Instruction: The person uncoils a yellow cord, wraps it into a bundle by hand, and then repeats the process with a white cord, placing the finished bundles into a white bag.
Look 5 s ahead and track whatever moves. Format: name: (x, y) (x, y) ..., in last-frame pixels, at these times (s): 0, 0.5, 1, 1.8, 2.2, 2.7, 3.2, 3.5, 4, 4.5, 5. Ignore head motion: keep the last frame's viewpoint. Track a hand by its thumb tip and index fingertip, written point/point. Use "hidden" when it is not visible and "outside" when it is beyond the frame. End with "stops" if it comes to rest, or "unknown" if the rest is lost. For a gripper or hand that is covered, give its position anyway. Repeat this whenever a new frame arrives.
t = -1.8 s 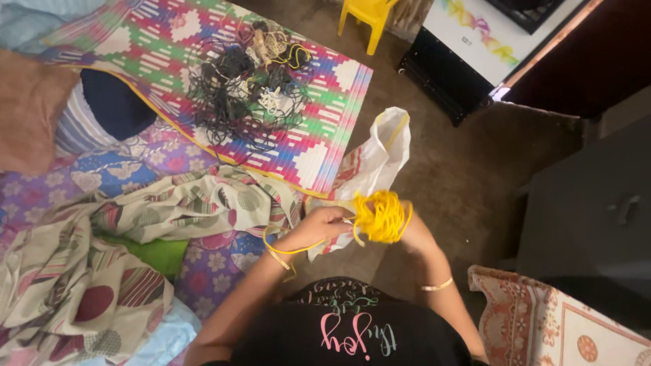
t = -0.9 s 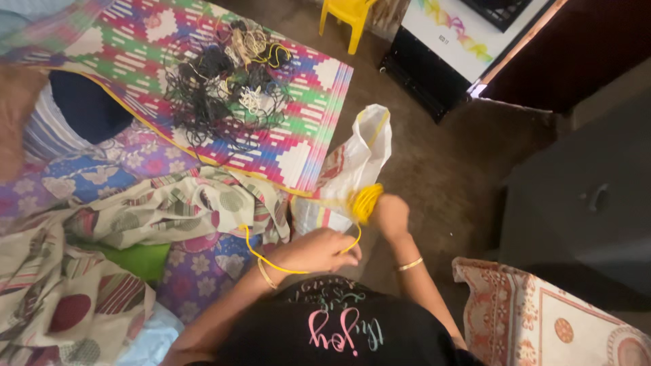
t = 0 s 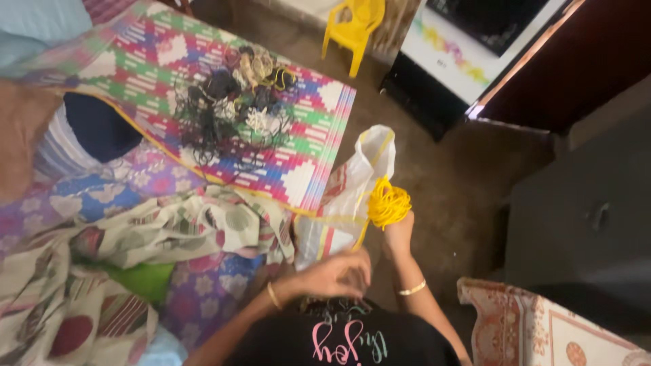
yellow cord bundle: (388, 204) (344, 232) (346, 242) (333, 241) (318, 252) (289, 217) (307, 188) (330, 162) (307, 147) (264, 138) (230, 113)
white woven sack: (347, 191) (347, 191) (347, 191) (347, 191) (347, 191) (347, 191) (347, 191) (347, 191) (256, 88) (249, 109) (247, 88)
left hand: (360, 296)/(363, 284) (332, 226)/(339, 213) (341, 232)/(343, 230) (342, 261)/(339, 219) (323, 272)/(330, 228) (298, 234)/(293, 196) (309, 214)/(296, 171) (286, 165)/(284, 149) (271, 169)/(259, 147) (211, 145)/(215, 144) (211, 123)/(206, 120)
right hand: (386, 195)/(379, 199) (340, 238)/(353, 234) (339, 231)/(331, 229) (330, 250)/(332, 240) (318, 261)/(316, 247) (327, 231)/(319, 225) (314, 190)/(305, 183) (352, 164)/(326, 156) (317, 155)/(305, 148) (260, 138)/(263, 133) (249, 191)/(246, 177)

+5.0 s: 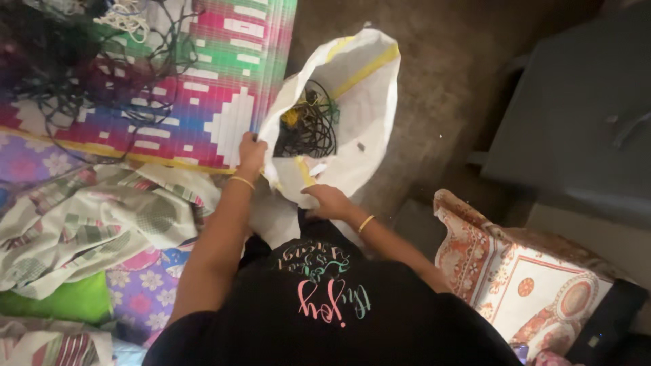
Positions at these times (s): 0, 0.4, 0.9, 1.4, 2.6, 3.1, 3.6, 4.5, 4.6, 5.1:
white woven sack: (328, 124) (348, 111) (423, 152) stops
white cord: (127, 18) (127, 18) (127, 18) (127, 18) (309, 16) (259, 125) (300, 161) (358, 302) (382, 328) outside
left hand: (268, 134)/(261, 126) (280, 135)/(273, 126) (264, 132)/(257, 128) (231, 164)/(229, 161) (256, 164)/(256, 157) (257, 120)/(265, 104) (287, 181)/(297, 138) (254, 166)/(256, 163) (275, 175)/(279, 171) (470, 265)/(465, 249)
right hand: (309, 215)/(305, 193) (321, 179)/(319, 162) (305, 175)/(303, 167) (274, 124)/(273, 112) (345, 27)/(347, 19) (300, 148)/(287, 151) (319, 161)/(318, 125) outside outside (490, 294)/(488, 279)

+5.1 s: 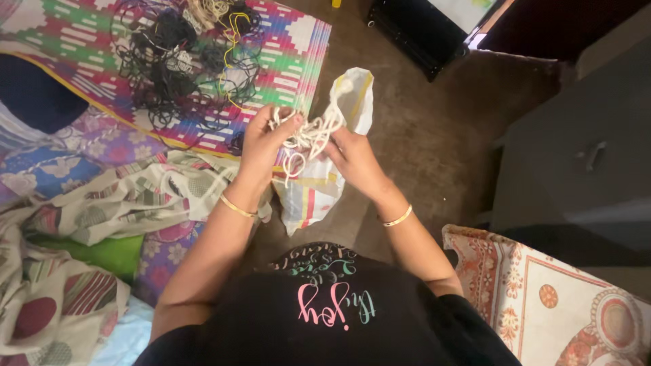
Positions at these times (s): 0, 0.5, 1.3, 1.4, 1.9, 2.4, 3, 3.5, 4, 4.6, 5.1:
white cord: (308, 132) (313, 138) (323, 178) (323, 198) (357, 217) (325, 169) (336, 156) (225, 174) (272, 186) (293, 183) (302, 164)
left hand: (298, 120)/(295, 111) (286, 138)/(307, 154) (69, 181)/(74, 190) (78, 190)/(81, 197) (350, 207)/(359, 207) (330, 123)/(328, 136) (295, 158)/(298, 145) (82, 158)/(75, 158) (106, 164)/(108, 162) (302, 134)/(294, 131) (284, 147)/(279, 131)
right hand: (321, 143)/(318, 133) (331, 141)/(336, 136) (578, 114)/(555, 127) (585, 108)/(559, 125) (562, 50)/(530, 68) (354, 179)/(353, 153) (393, 132)/(374, 130) (512, 129)/(533, 128) (590, 125)/(616, 134) (366, 167)/(354, 160) (320, 168)/(316, 180)

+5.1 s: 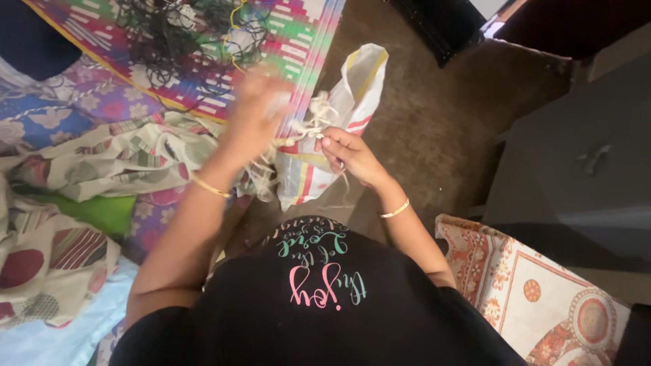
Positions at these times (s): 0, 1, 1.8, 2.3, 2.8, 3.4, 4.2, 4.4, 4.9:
white cord: (308, 130) (316, 119) (288, 116) (375, 133) (372, 133) (320, 124) (308, 122) (315, 132) (319, 132)
left hand: (291, 109)/(288, 90) (234, 100)/(220, 115) (120, 124)/(106, 139) (321, 169)/(327, 145) (365, 161)/(365, 136) (311, 114)/(308, 115) (301, 128)/(300, 121) (299, 138)/(306, 136) (311, 147)/(304, 135)
right hand: (326, 137)/(321, 149) (420, 111)/(417, 116) (449, 71)/(457, 89) (457, 18)/(461, 60) (434, 49)/(419, 87) (349, 156)/(348, 161) (321, 128)/(313, 129) (343, 120)/(341, 132) (340, 116)/(336, 132)

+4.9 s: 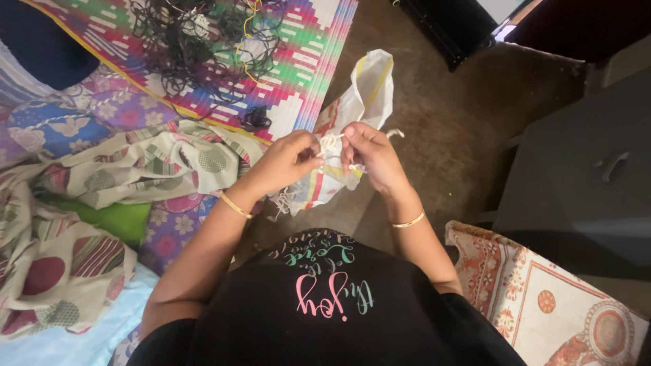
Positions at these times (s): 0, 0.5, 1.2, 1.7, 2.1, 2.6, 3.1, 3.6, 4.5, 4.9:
white cord: (330, 146) (327, 126) (336, 140) (350, 134) (356, 116) (330, 124) (322, 136) (339, 142) (330, 132) (339, 126)
left hand: (322, 161)/(315, 150) (312, 137)/(314, 139) (317, 154)/(310, 167) (257, 154)/(253, 164) (308, 132)/(312, 105) (327, 95)/(309, 115) (302, 84)/(284, 99) (336, 125)/(343, 115) (319, 114)/(324, 114) (325, 119)/(324, 108)
right hand: (350, 131)/(346, 146) (322, 152)/(340, 142) (346, 140)/(367, 134) (421, 97)/(411, 109) (374, 106)/(367, 119) (344, 131)/(360, 148) (338, 148)/(352, 167) (348, 139)/(354, 120) (346, 134)/(345, 127) (347, 125)/(347, 121)

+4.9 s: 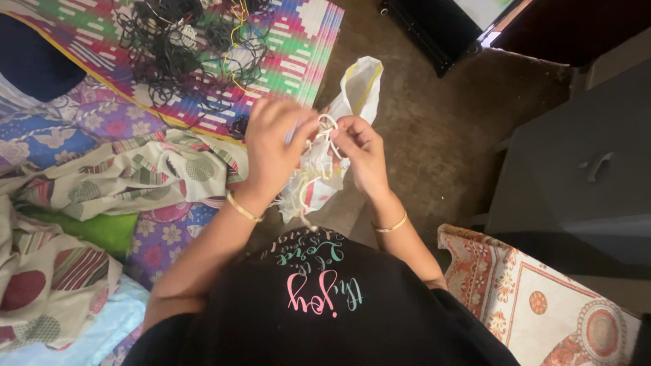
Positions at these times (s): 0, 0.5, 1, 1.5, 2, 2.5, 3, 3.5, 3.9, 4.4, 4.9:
white cord: (325, 135) (334, 136) (327, 156) (321, 136) (307, 146) (289, 135) (311, 151) (327, 140) (369, 133) (332, 134) (365, 140)
left hand: (311, 128)/(310, 117) (320, 153)/(323, 142) (307, 146)/(309, 139) (305, 136)/(302, 130) (299, 128)/(297, 122) (283, 113)/(278, 113) (307, 127)/(298, 128) (321, 140)/(299, 123) (325, 144)/(311, 125) (325, 136)/(318, 127) (286, 123)/(292, 132)
right hand: (334, 134)/(334, 130) (349, 125)/(344, 126) (361, 120)/(350, 121) (333, 151)/(331, 129) (321, 157)/(322, 151) (301, 184)/(304, 162) (310, 161)/(315, 142) (338, 138)/(339, 135) (378, 122)/(373, 121) (344, 136)/(338, 138) (386, 128)/(377, 127)

